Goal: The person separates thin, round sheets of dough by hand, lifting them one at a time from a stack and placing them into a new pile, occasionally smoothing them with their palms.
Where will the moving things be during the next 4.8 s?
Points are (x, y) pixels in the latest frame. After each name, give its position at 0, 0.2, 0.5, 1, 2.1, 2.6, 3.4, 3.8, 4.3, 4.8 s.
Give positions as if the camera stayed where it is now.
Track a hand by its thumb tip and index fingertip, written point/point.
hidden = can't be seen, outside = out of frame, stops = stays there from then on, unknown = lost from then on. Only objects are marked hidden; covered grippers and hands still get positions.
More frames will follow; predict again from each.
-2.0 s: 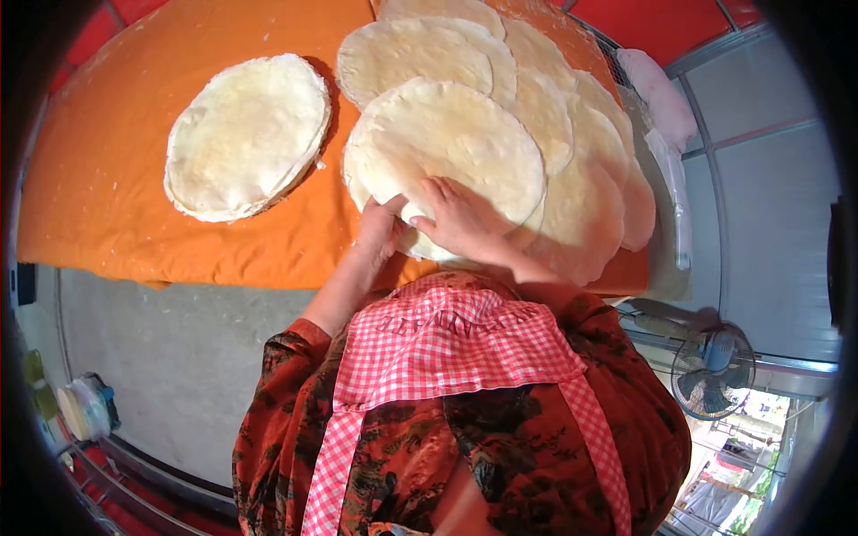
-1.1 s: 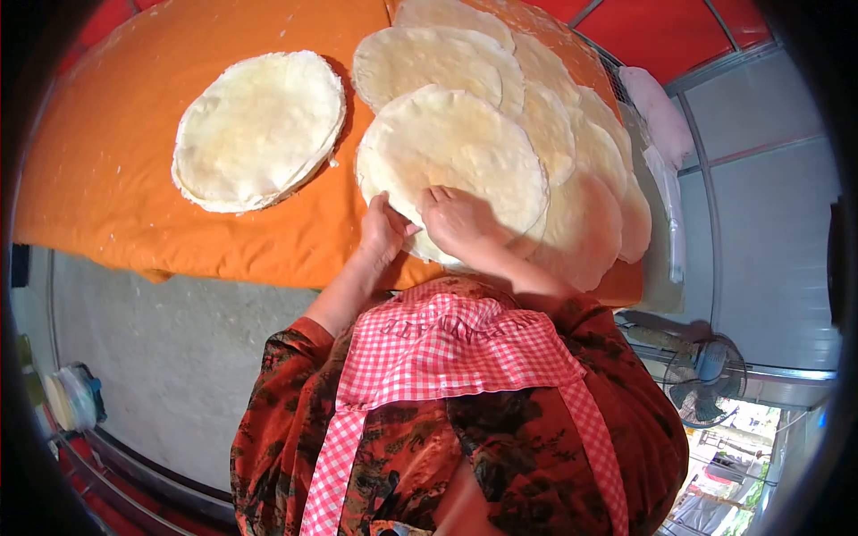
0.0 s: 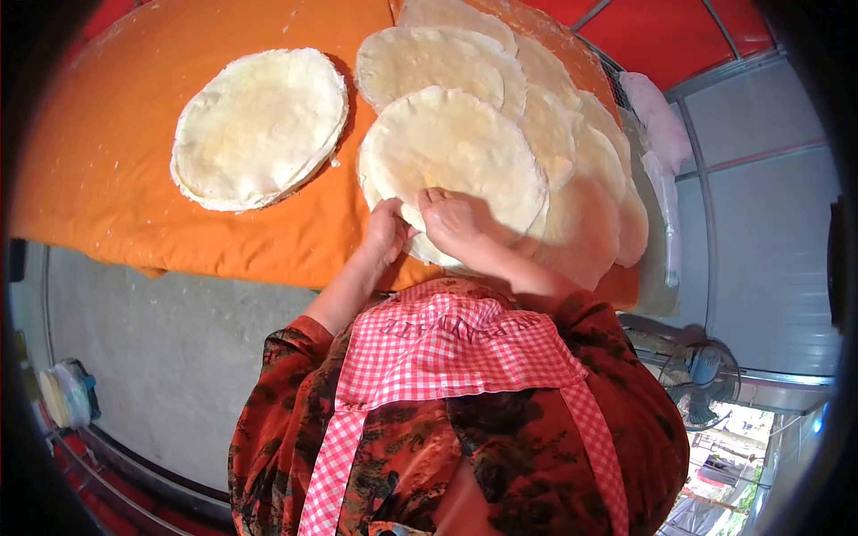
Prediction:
bunch of round dough sheets: (450, 169) (451, 167) (453, 166) (454, 164) (460, 171) (460, 170) (468, 164) (471, 183) (514, 142) (463, 175)
left hand: (397, 196)/(408, 192) (383, 188)/(407, 186) (379, 187)/(409, 188) (412, 200)/(407, 194) (407, 209)/(408, 194) (416, 210)/(410, 191) (425, 169)/(431, 169) (433, 212)/(432, 200) (441, 123)/(445, 120) (437, 218)/(439, 215)
right hand: (430, 212)/(428, 194) (414, 217)/(423, 196) (425, 205)/(430, 188) (450, 189)/(435, 177) (441, 217)/(441, 191) (445, 215)/(440, 192) (511, 249)/(488, 259) (526, 239)/(511, 230) (586, 156)/(589, 141) (538, 220)/(530, 213)

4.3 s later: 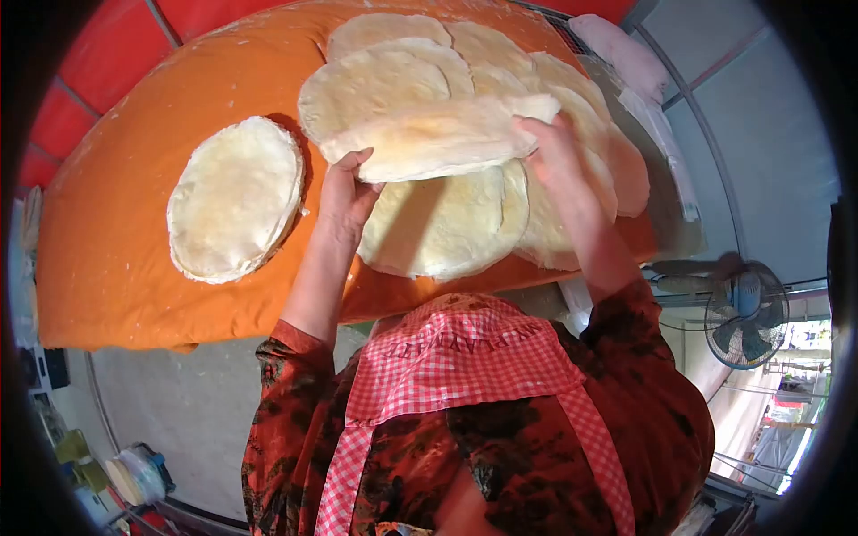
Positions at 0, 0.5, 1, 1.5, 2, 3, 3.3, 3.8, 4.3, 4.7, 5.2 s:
bunch of round dough sheets: (440, 138) (425, 183) (435, 188) (475, 186) (554, 131) (443, 182) (436, 190) (446, 167) (445, 180) (453, 161) (201, 168)
left hand: (365, 148)/(371, 144) (403, 234)/(406, 229) (387, 217)/(401, 209) (405, 228)/(412, 224) (470, 168)/(407, 109) (404, 211)/(414, 205) (401, 224)/(404, 222) (407, 181)/(414, 180) (388, 186)/(403, 181) (370, 172)/(371, 169) (147, 244)/(144, 227)
right hand: (518, 122)/(519, 105) (513, 201)/(505, 196) (505, 223)/(499, 211) (544, 182)/(537, 158) (633, 87)/(601, 81) (504, 122)/(508, 111) (483, 134)/(489, 115) (527, 223)/(509, 247) (523, 173)/(511, 175) (528, 112)/(524, 87) (242, 94)/(241, 75)

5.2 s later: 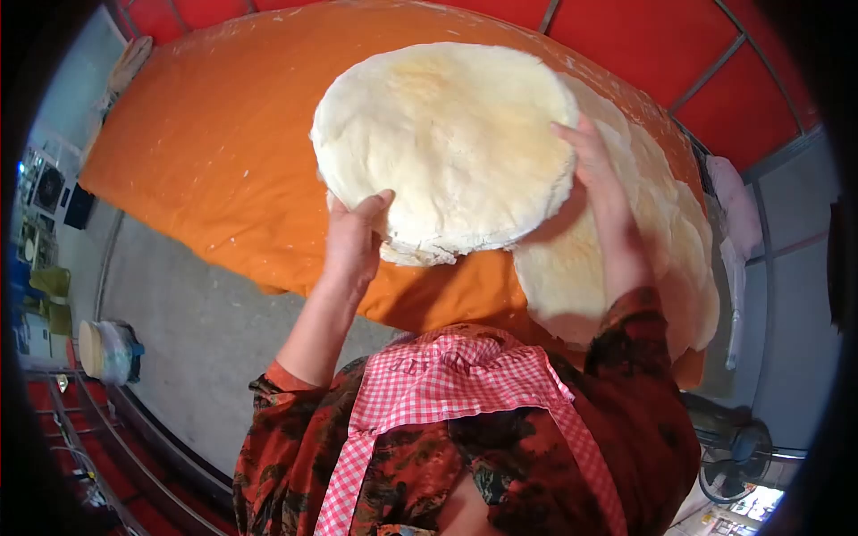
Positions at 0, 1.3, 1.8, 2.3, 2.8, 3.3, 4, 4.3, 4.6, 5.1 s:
bunch of round dough sheets: (445, 147) (417, 183) stops
left hand: (388, 194)/(375, 168) (391, 205)/(396, 172) unknown
right hand: (552, 126)/(546, 102) (430, 250)/(435, 270) (430, 278)/(431, 293) (453, 294)/(466, 295) (465, 277)/(463, 283) (513, 216)/(508, 216) (477, 245)/(476, 261) (485, 274)/(486, 278) (476, 261)/(487, 268) (453, 133)/(461, 110)

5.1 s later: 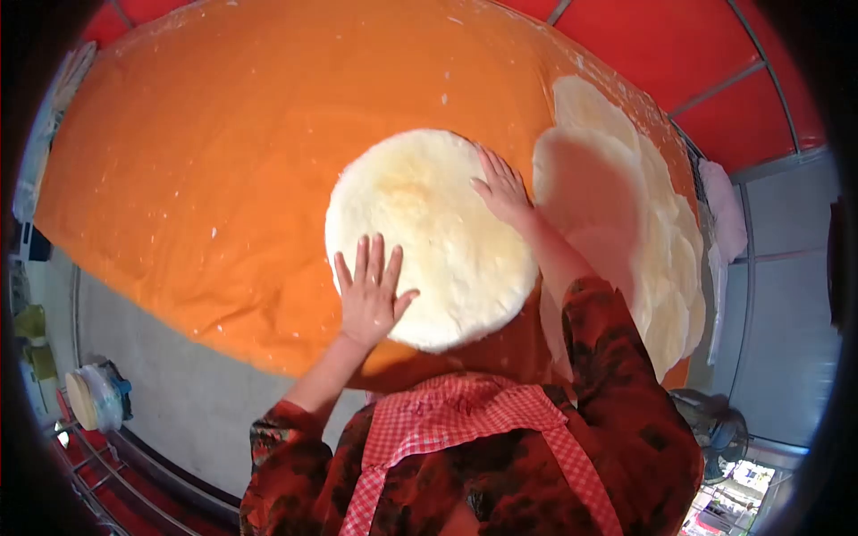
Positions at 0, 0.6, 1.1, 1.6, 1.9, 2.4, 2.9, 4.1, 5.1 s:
thin bunch of round dough sheets: (597, 281) (597, 281) (597, 281) (597, 281) (597, 281) (587, 305) (583, 301) (586, 281) (585, 298)
left hand: (414, 292)/(396, 248) (408, 292)/(392, 246) (411, 289)/(395, 247) (453, 317)/(446, 296) (561, 372)/(555, 363) (567, 372)/(556, 363) (568, 358)/(560, 347) (584, 358)/(573, 339) (571, 349)/(567, 346)
right hand: (478, 175)/(487, 144) (478, 174)/(479, 150) (488, 184)/(497, 157) (607, 321)/(610, 313) (614, 374)/(619, 361) (596, 377)/(599, 359) (571, 344)/(570, 337) (625, 299)/(621, 299) (569, 332)/(564, 322)

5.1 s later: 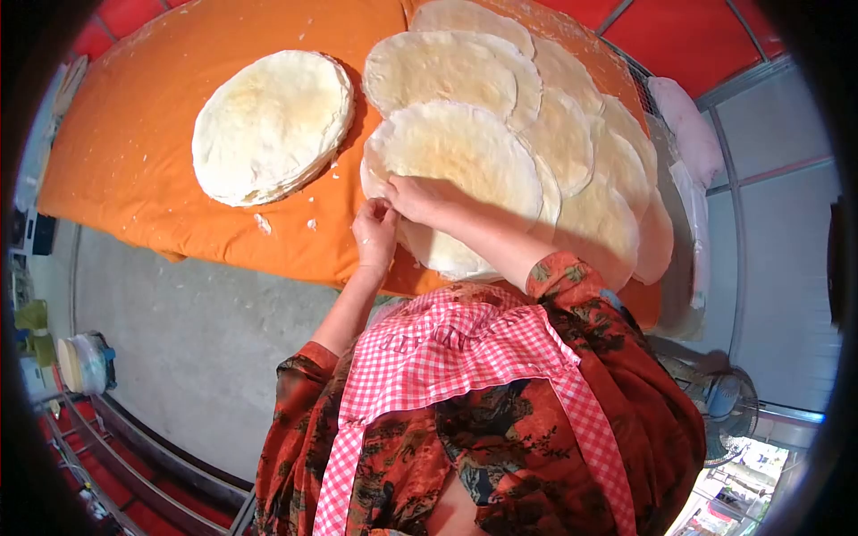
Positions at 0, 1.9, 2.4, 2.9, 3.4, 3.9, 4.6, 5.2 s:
thin bunch of round dough sheets: (453, 181) (583, 101) (493, 181) (505, 186) (506, 193) (510, 196) (261, 111) (264, 121)
left hand: (392, 209)/(389, 207) (401, 209)/(408, 206) (410, 200)/(431, 216) (467, 198)/(468, 197) (469, 223)/(470, 218) (425, 189)/(437, 187) (218, 164)/(221, 156) (217, 185)/(205, 187)
right hand: (390, 191)/(394, 186) (570, 45)/(564, 40) (490, 240)/(482, 229) (549, 268)/(539, 277) (566, 256)/(545, 255) (594, 147)/(591, 132) (319, 84)/(322, 78) (338, 93)/(354, 76)

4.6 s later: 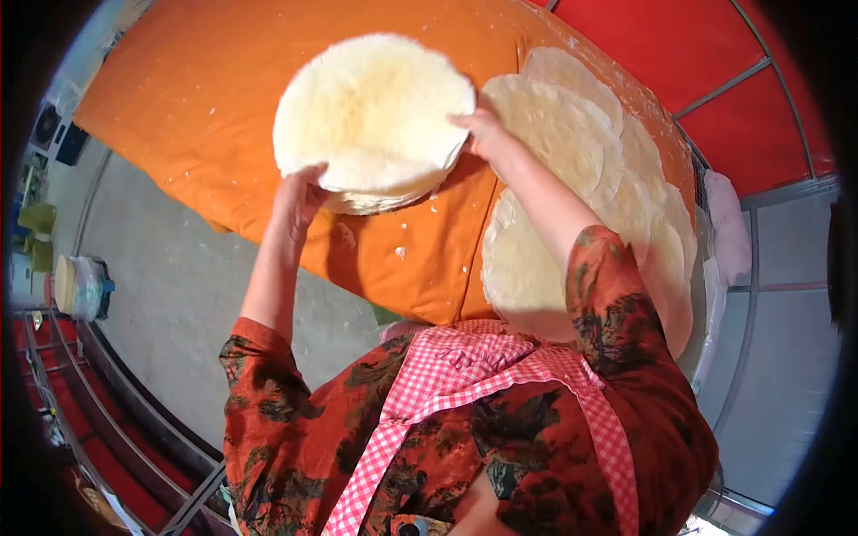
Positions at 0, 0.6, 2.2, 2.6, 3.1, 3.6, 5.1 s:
bunch of round golden dough sheets: (543, 137) (543, 137) (554, 137) (560, 149) (597, 163) (670, 200) (592, 205)
left hand: (320, 160)/(322, 150) (309, 180)/(292, 176) (488, 196)/(492, 186) (488, 196)/(492, 186) unknown
right hand: (448, 113)/(448, 105) (458, 126)/(477, 113) (612, 148)/(616, 145) (618, 159)/(621, 161) unknown

